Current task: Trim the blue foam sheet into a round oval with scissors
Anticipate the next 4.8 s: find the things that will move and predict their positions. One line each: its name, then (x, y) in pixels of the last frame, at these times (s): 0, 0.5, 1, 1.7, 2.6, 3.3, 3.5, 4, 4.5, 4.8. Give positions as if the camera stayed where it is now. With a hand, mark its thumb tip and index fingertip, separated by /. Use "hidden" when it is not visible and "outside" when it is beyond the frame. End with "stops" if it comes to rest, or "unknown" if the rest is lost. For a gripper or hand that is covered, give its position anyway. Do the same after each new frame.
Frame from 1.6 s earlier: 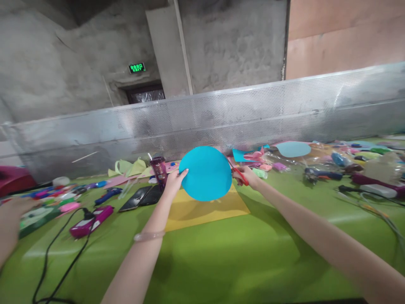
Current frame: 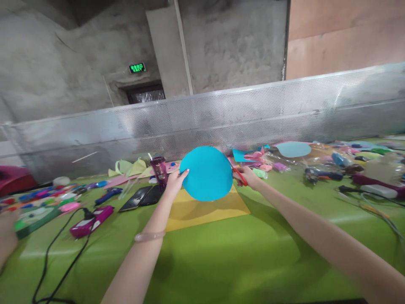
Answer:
blue foam oval: (206, 174) (201, 169) (189, 160) (190, 159) (204, 185) (208, 187) (207, 186) (204, 184) (204, 186) (205, 188)
red-handled scissors: (238, 173) (237, 175) (237, 180) (231, 181) (233, 172) (237, 170) (237, 169) (240, 173) stops
left hand: (189, 169)/(190, 171) (183, 166)/(184, 170) (176, 167)/(176, 170) (178, 169)/(175, 170) (189, 169)/(189, 167) (193, 176)/(192, 166) (192, 174)/(193, 170) (188, 169)/(188, 168) stops
right hand: (231, 174)/(234, 178) (232, 175)/(237, 178) (236, 181)/(239, 181) (236, 180)/(234, 178) (227, 172)/(227, 172) (229, 171)/(233, 173) (229, 171)/(233, 173) (230, 172)/(233, 175) (235, 178)/(240, 179) (236, 180)/(241, 180)

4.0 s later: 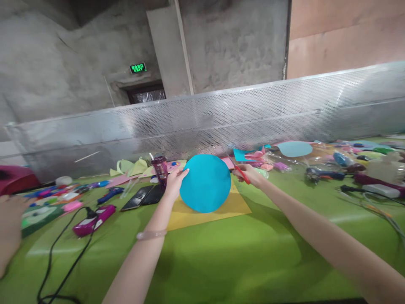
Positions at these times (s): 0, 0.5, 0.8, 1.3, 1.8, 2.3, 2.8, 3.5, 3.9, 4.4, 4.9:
right hand: (231, 172)/(234, 174) (236, 178)/(241, 179) stops

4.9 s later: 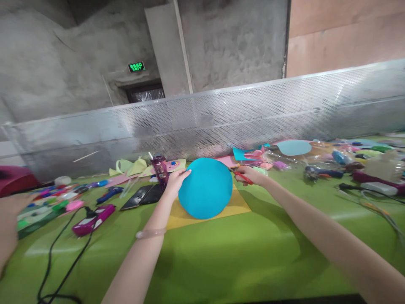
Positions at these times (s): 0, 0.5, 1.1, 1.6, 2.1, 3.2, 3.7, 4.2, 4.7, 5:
blue foam oval: (206, 188) (207, 191) (207, 192) (208, 194) (213, 183) (209, 175) stops
red-handled scissors: (240, 176) (241, 175) (241, 176) (241, 173) (238, 167) (241, 171) stops
right hand: (236, 179)/(241, 179) (237, 179)/(240, 179) (236, 179)/(241, 180) (233, 174)/(236, 177) (231, 169)/(236, 171) (234, 173)/(236, 175) stops

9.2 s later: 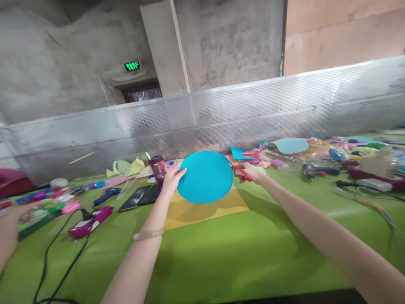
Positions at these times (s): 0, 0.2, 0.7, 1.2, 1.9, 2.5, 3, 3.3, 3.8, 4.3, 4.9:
blue foam oval: (205, 178) (205, 178) (205, 177) (205, 177) (206, 178) (205, 186) stops

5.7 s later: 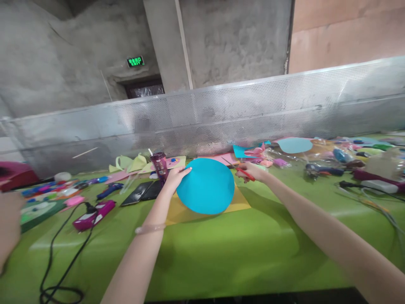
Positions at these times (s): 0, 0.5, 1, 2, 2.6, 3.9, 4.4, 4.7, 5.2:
blue foam oval: (206, 186) (198, 174) (192, 164) (208, 191) (299, 228) (208, 170) (206, 169) (210, 167) (218, 169)
red-handled scissors: (241, 171) (240, 170) (242, 165) (251, 153) (271, 101) (277, 136) (268, 145) stops
yellow foam sheet: (195, 216) (195, 216) (195, 216) (205, 213) (322, 284) (219, 195) (215, 191) (217, 190) (227, 196)
right hand: (237, 176)/(241, 177) (232, 171)/(236, 174) (242, 168)/(244, 170) (252, 157)/(252, 159) (263, 108)/(271, 110) (276, 136)/(283, 140) (267, 145)/(274, 148) (265, 149)/(271, 151) (263, 149)/(271, 151)

